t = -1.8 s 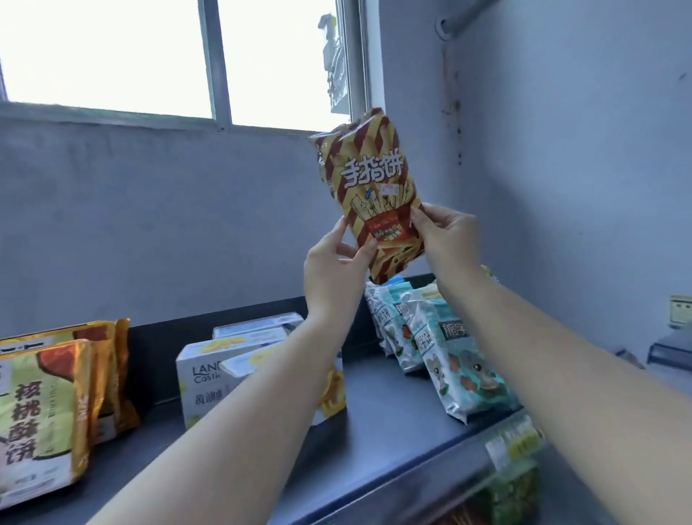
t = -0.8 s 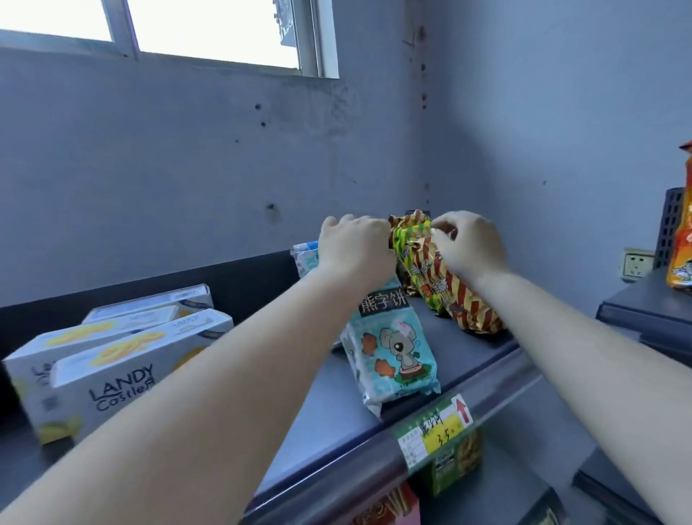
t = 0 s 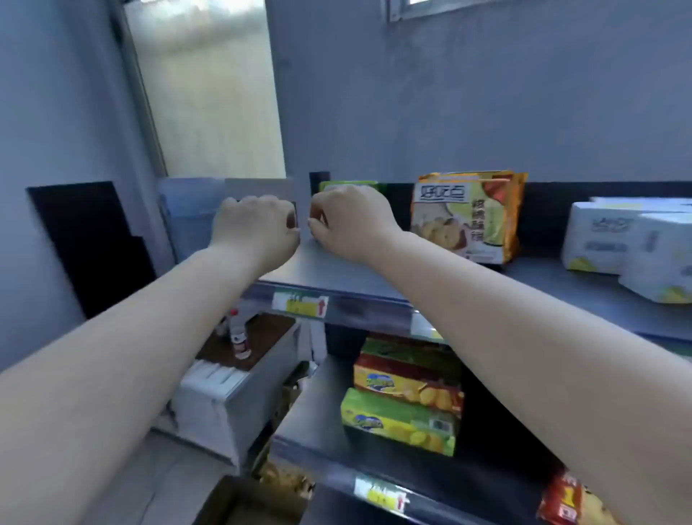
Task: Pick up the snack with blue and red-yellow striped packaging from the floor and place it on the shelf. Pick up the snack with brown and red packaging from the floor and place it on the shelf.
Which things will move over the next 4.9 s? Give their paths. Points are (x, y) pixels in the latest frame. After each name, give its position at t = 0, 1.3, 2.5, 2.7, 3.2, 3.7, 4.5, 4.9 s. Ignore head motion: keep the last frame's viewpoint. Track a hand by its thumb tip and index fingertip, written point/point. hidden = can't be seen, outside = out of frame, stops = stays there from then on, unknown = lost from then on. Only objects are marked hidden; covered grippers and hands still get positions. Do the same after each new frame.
brown walnut cookie pack: hidden outside outside outside outside (43, 253) (226, 216) (261, 187)
red wheat ring snack pack: hidden outside outside outside (36, 384) (114, 217) (320, 214) (316, 206)
left hand: (297, 220)/(292, 221) outside outside outside outside outside (190, 211)/(190, 218) (237, 185)/(234, 189)
right hand: (309, 207)/(314, 208) outside outside outside (70, 363)/(76, 364) (170, 202)/(178, 207) (362, 213)/(366, 214) (349, 178)/(364, 185)

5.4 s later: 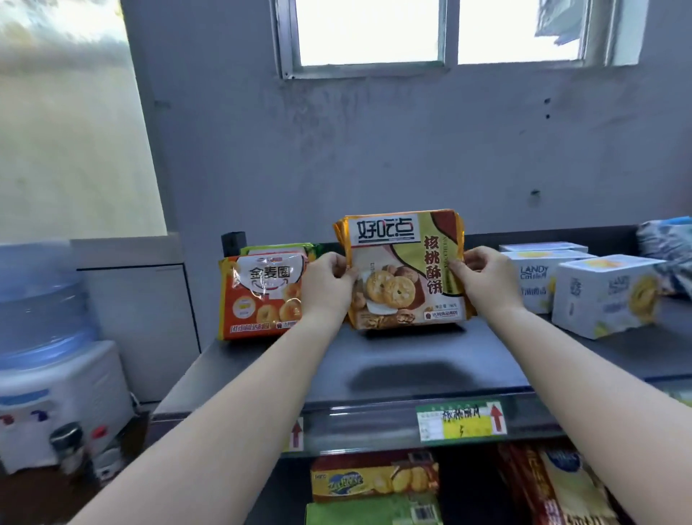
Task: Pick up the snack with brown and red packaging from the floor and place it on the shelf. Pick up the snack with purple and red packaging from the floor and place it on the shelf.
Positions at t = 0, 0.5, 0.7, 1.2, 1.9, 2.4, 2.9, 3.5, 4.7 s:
brown walnut cookie pack: (403, 271) (422, 292) (425, 286) stops
red wheat ring snack pack: outside outside outside outside outside hidden hidden hidden (144, 292)
left hand: (355, 266)/(357, 270) (306, 309)/(295, 300) (117, 380)/(96, 378) unknown
right hand: (447, 256)/(455, 261) (396, 279)/(400, 265) (215, 328)/(223, 321) unknown

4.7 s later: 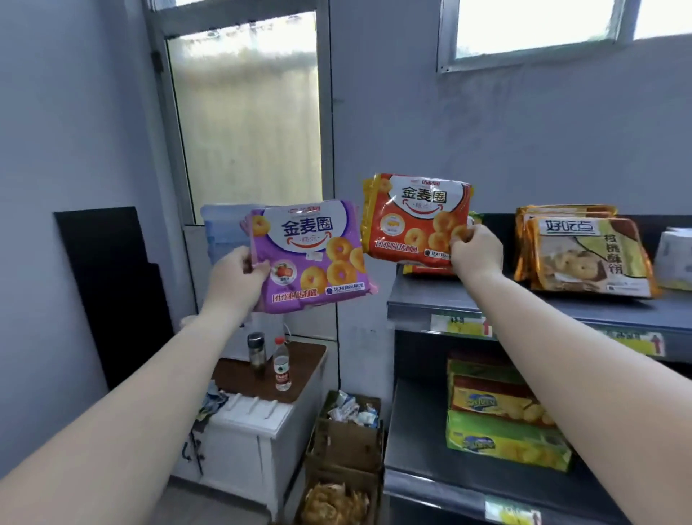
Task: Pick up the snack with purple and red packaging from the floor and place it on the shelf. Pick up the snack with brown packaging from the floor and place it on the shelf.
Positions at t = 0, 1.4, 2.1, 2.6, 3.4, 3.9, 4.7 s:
red wheat ring snack pack: (416, 220) hidden hidden hidden hidden (449, 235) (449, 235)
purple wheat ring snack pack: (310, 255) hidden hidden hidden hidden (461, 262) (461, 262)
brown walnut cookie pack: outside outside outside outside (111, 400) (227, 284) (572, 253)
left hand: (267, 257)/(271, 256) (201, 412)/(202, 418) outside outside (75, 435)/(65, 421) (181, 312)/(175, 297) (527, 281)/(520, 261)
right hand: (460, 233)/(458, 235) (241, 381)/(237, 383) outside outside (145, 401)/(146, 399) (254, 300)/(253, 298) (643, 279)/(641, 273)

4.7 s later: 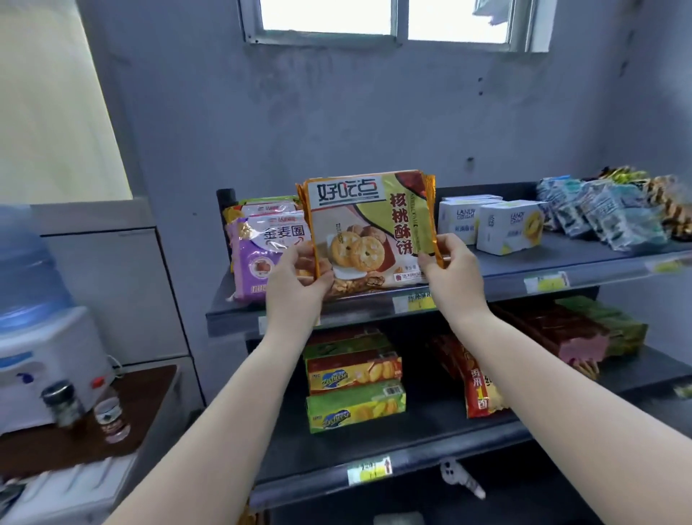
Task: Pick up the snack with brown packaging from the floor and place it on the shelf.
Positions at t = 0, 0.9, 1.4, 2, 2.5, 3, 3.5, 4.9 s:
brown walnut cookie pack: (406, 208) (406, 208) (406, 208) (406, 208) (406, 208) (406, 208) (406, 208) (387, 203)
red wheat ring snack pack: (254, 218) (254, 218) (254, 218) (254, 218) (272, 220) (267, 221) (262, 216) (262, 216)
purple wheat ring snack pack: (267, 253) (267, 253) (267, 253) (267, 253) (267, 253) (267, 253) (288, 263) (233, 266)
brown walnut cookie pack: (370, 233) (400, 255) stops
left hand: (332, 268)/(322, 249) (250, 219)/(244, 213) (220, 215)/(213, 212) (243, 215)/(244, 226) (252, 224)/(248, 219) (229, 216)/(227, 212) (254, 231)/(245, 236) (361, 206)/(350, 216)
right hand: (419, 250)/(418, 244) (333, 207)/(335, 193) (287, 190)/(289, 190) (294, 208)/(302, 201) (287, 216)/(291, 214) (276, 206)/(276, 204) (280, 222)/(289, 229) (397, 190)/(402, 200)

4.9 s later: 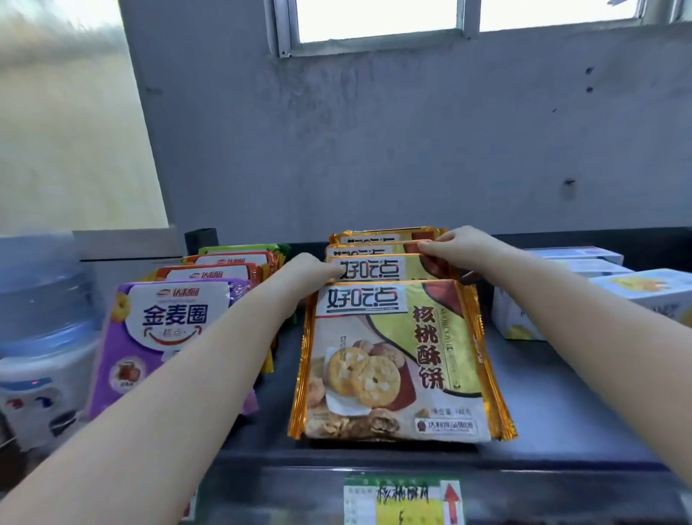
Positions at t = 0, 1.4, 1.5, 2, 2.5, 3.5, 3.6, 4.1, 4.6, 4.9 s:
brown walnut cookie pack: (389, 267) (448, 284) stops
brown walnut cookie pack: (398, 360) (402, 371) (402, 368) (392, 337) (410, 333) stops
white Landy Castle cookie box: (649, 294) (649, 294) (649, 294) (649, 294) (649, 294) (670, 326) (665, 325) (668, 325) (655, 324) (656, 323)
left hand: (349, 269)/(336, 281) (359, 298)/(337, 301) (358, 290)/(337, 289) (341, 260)/(328, 252) (437, 247)/(424, 229) (562, 265)/(557, 274) (568, 267)/(557, 271) (603, 293)/(607, 290) (624, 282)/(584, 270) (685, 230)/(650, 227)
right hand: (414, 243)/(427, 257) (396, 298)/(407, 302) (394, 289)/(408, 293) (388, 249)/(396, 249) (493, 205)/(493, 201) (643, 313)/(619, 271) (638, 311)/(614, 270) (681, 320)/outside (670, 319)/outside outside

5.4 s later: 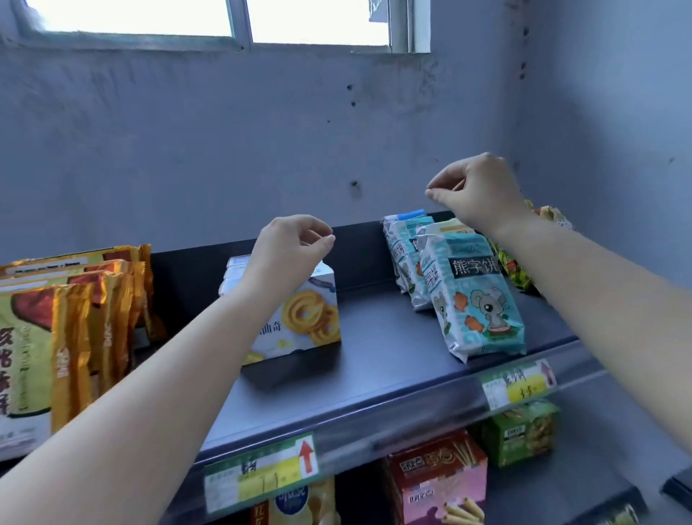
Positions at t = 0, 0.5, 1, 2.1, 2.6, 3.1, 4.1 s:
red-yellow striped finger biscuit bag: (554, 220) (554, 220) (554, 220) (554, 220) (554, 220) (554, 220) (651, 231)
teal koala biscuit bag: (476, 298) (476, 298) (476, 298) (509, 288) (523, 284) (544, 266) (544, 266)
cream koala biscuit bag: (449, 228) (449, 228) (472, 252) (436, 230) stops
left hand: (329, 234)/(334, 237) (413, 264)/(400, 272) (406, 267)/(410, 270) (473, 271)/(440, 272) (479, 263)/(447, 268) (530, 197)/(504, 198) (560, 218)/(532, 225)
right hand: (428, 187)/(426, 188) (449, 216)/(441, 215) (439, 224)/(440, 226) (478, 235)/(472, 234) (476, 238)/(472, 234) (553, 175)/(548, 177) (541, 210)/(539, 216)

